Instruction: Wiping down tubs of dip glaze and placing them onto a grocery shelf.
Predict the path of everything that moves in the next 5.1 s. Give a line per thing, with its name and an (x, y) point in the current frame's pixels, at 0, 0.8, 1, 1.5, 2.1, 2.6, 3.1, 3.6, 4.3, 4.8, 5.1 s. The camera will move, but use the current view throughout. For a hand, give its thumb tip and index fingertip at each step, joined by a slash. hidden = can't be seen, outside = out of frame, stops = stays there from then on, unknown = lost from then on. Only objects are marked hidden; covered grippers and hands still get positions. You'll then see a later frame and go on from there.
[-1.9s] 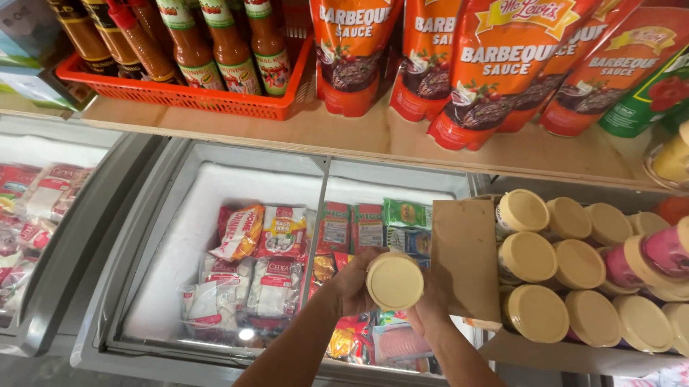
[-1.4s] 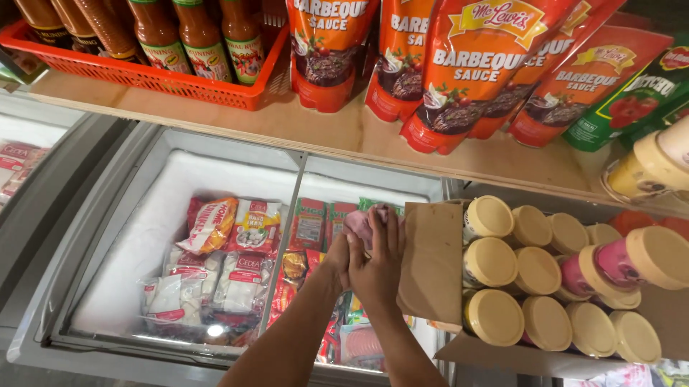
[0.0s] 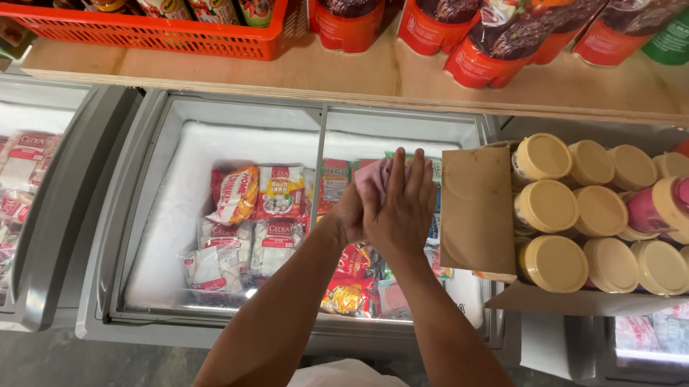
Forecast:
white Collins dip glaze tub: (383, 197) (400, 214) (403, 208) (409, 216) (411, 212) (402, 228) (401, 196) (405, 199) (428, 197) (428, 202) (434, 200)
pink cloth: (371, 177) (406, 178) (442, 172) (441, 170) (414, 179) (402, 189) (430, 205) (443, 229) (485, 177) (455, 185) (488, 189)
left hand: (374, 166)/(407, 176) (394, 179)/(416, 195) (389, 178)/(412, 190) (397, 182)/(420, 195) (391, 179)/(423, 196) (412, 194)/(417, 196) (392, 165)/(422, 180) (413, 199)/(408, 181) (407, 149)/(445, 174) (435, 153)/(436, 168) (413, 153)/(436, 164)
right hand: (366, 185)/(398, 154) (414, 167)/(412, 166) (450, 164)/(436, 167) (458, 160)/(441, 156) (444, 155)/(438, 172) (419, 171)/(393, 174) (450, 178)/(424, 177) (434, 172)/(415, 193) (511, 165)/(510, 148) (469, 158)/(463, 168) (515, 158)/(500, 161)

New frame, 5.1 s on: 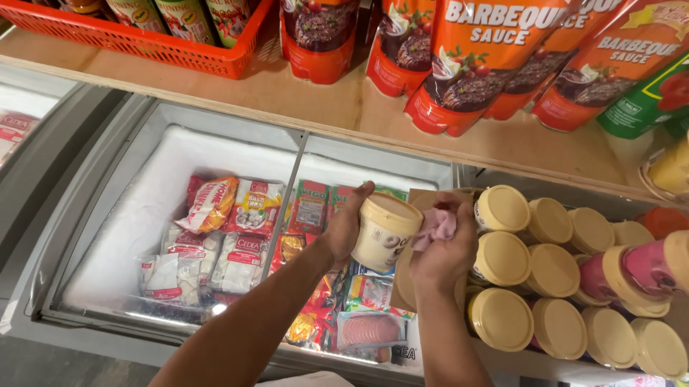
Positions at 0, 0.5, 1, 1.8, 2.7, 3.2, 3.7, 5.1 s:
white Collins dip glaze tub: (385, 231) (383, 224) (382, 207) (382, 197) outside hidden hidden outside
pink cloth: (436, 227) (433, 203) (434, 211) (411, 241) (345, 116) outside outside hidden
left hand: (368, 182)/(394, 196) (364, 178)/(396, 198) (368, 155)/(401, 185) (357, 144)/(389, 171) (304, 25)/outside unknown
right hand: (464, 200)/(450, 200) (456, 190)/(447, 196) (432, 215)/(451, 205) (408, 238)/(414, 221) (318, 84)/(355, 48) unknown

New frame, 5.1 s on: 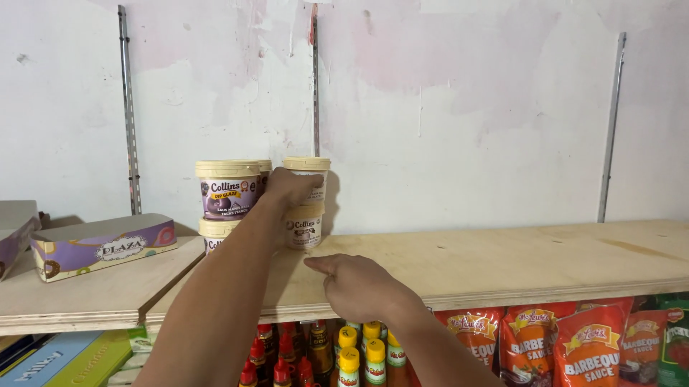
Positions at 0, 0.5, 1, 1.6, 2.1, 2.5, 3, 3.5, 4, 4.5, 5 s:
pink cloth: hidden hidden hidden hidden hidden hidden hidden hidden (507, 297) (621, 283) (674, 305)
left hand: (321, 180)/(307, 182) (321, 186)/(292, 175) (322, 195)/(303, 200) (323, 199)/(303, 207) (324, 204)/(305, 208) (326, 211)/(306, 211) (324, 241)/(305, 244) (341, 266)/(306, 287) (489, 302)/(438, 274) (608, 306)/(563, 254) (618, 288)/(589, 241)
right hand: (344, 286)/(310, 261) (341, 282)/(311, 258) (340, 276)/(318, 256) (331, 275)/(310, 255) (334, 275)/(314, 254) (336, 275)/(317, 257) (341, 270)/(330, 257) (366, 284)/(360, 276) (518, 280)/(501, 265) (640, 275)/(620, 256) (669, 285)/(662, 248)

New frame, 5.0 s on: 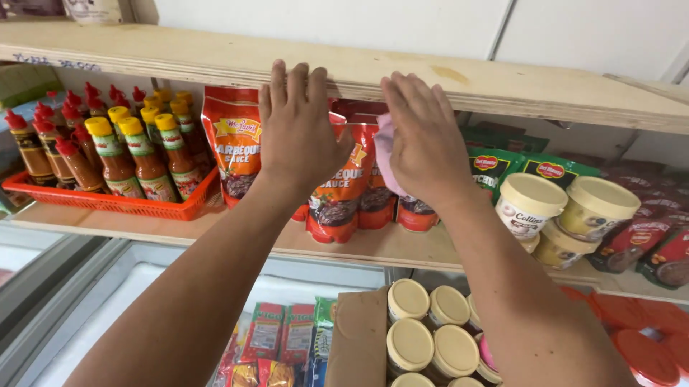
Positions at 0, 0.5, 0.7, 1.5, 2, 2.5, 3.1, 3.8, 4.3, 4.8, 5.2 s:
pink cloth: (385, 151) (467, 156) (522, 181) (462, 240) (423, 301) (437, 308) (411, 306) (278, 345) (279, 329) (242, 302) (256, 327)
white Collins dip glaze tub: (527, 206) (527, 206) (527, 185) (464, 215) (427, 276) (444, 283) (406, 269) (282, 324) (279, 341) (261, 310) (271, 328)
yellow Collins dip glaze tub: (524, 243) (524, 243) (498, 237) hidden hidden hidden hidden (420, 306) stops
left hand: (348, 129)/(316, 67) (440, 204)/(432, 168) (502, 260)/(475, 202) (468, 277)/(434, 227) (426, 318)/(408, 280) (447, 322)/(429, 277) (413, 293)/(390, 255) (247, 311)/(285, 305) (259, 310)/(282, 310) (242, 291)/(277, 291) (253, 300)/(274, 306)
right hand: (393, 129)/(388, 82) (469, 148)/(466, 131) (504, 171)/(529, 152) (441, 238)/(464, 211) (404, 292)/(421, 275) (419, 298)/(439, 283) (400, 289)/(408, 265) (279, 314)/(283, 308) (286, 276)/(296, 305) (238, 303)/(250, 284) (262, 288)/(269, 288)

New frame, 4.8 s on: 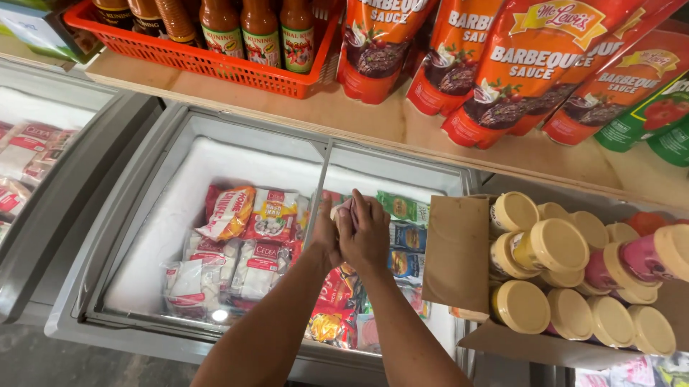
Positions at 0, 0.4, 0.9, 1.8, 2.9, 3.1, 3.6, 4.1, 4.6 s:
pink cloth: (344, 212) (353, 238) (336, 234) (343, 228) (370, 202) (348, 228) (379, 219) (384, 221) (336, 230)
white Collins dip glaze tub: (342, 218) (351, 236) (329, 222) (333, 232) (348, 226) (341, 219) (355, 230) (350, 230) (339, 221)
left hand: (331, 197)/(367, 202) (343, 208)/(365, 217) (315, 201)/(339, 206) (321, 210)/(348, 215) (335, 198)/(358, 210) (325, 201)/(362, 219) (339, 217)/(343, 228) (344, 225)/(353, 217) (340, 214)/(349, 209)
right hand: (341, 213)/(352, 193) (362, 199)/(365, 200) (345, 231)/(350, 216) (336, 232)/(344, 210) (368, 213)/(365, 196) (320, 244)/(317, 228) (387, 214)/(380, 206) (390, 214)/(385, 211) (336, 223)/(351, 197)

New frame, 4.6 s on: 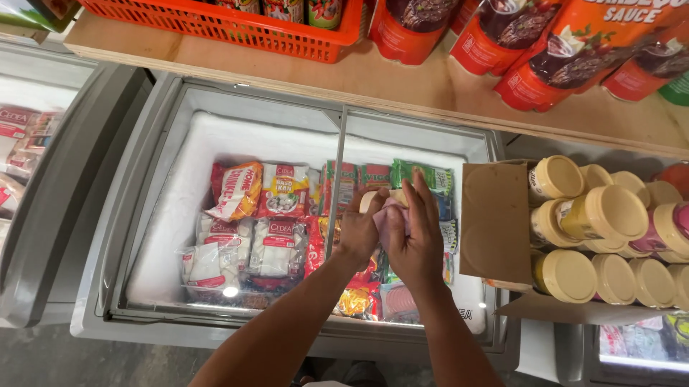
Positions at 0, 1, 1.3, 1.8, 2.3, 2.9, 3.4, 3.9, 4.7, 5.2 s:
pink cloth: (390, 219) (407, 200) (398, 203) (382, 217) (386, 222) (391, 212) (381, 215) (410, 191) (458, 202) (436, 195)
white Collins dip glaze tub: (379, 204) (385, 226) (379, 219) hidden hidden (374, 227) (385, 228) (395, 229) (402, 212) (410, 220)
left hand: (381, 197)/(387, 190) (381, 199)/(385, 202) (369, 193)/(382, 197) (360, 189)/(388, 192) (367, 191)/(403, 194) (374, 197)/(411, 198) (368, 193)/(401, 201) (387, 201)/(395, 199) (372, 185)/(390, 188) (377, 194)/(386, 176)
right hand: (390, 212)/(405, 182) (401, 205)/(422, 173) (384, 229)/(420, 187) (399, 229)/(397, 235) (413, 198)/(422, 200) (387, 216)/(412, 230) (381, 230)/(383, 180) (423, 184)/(409, 186) (449, 191)/(448, 175) (456, 197)/(437, 189)

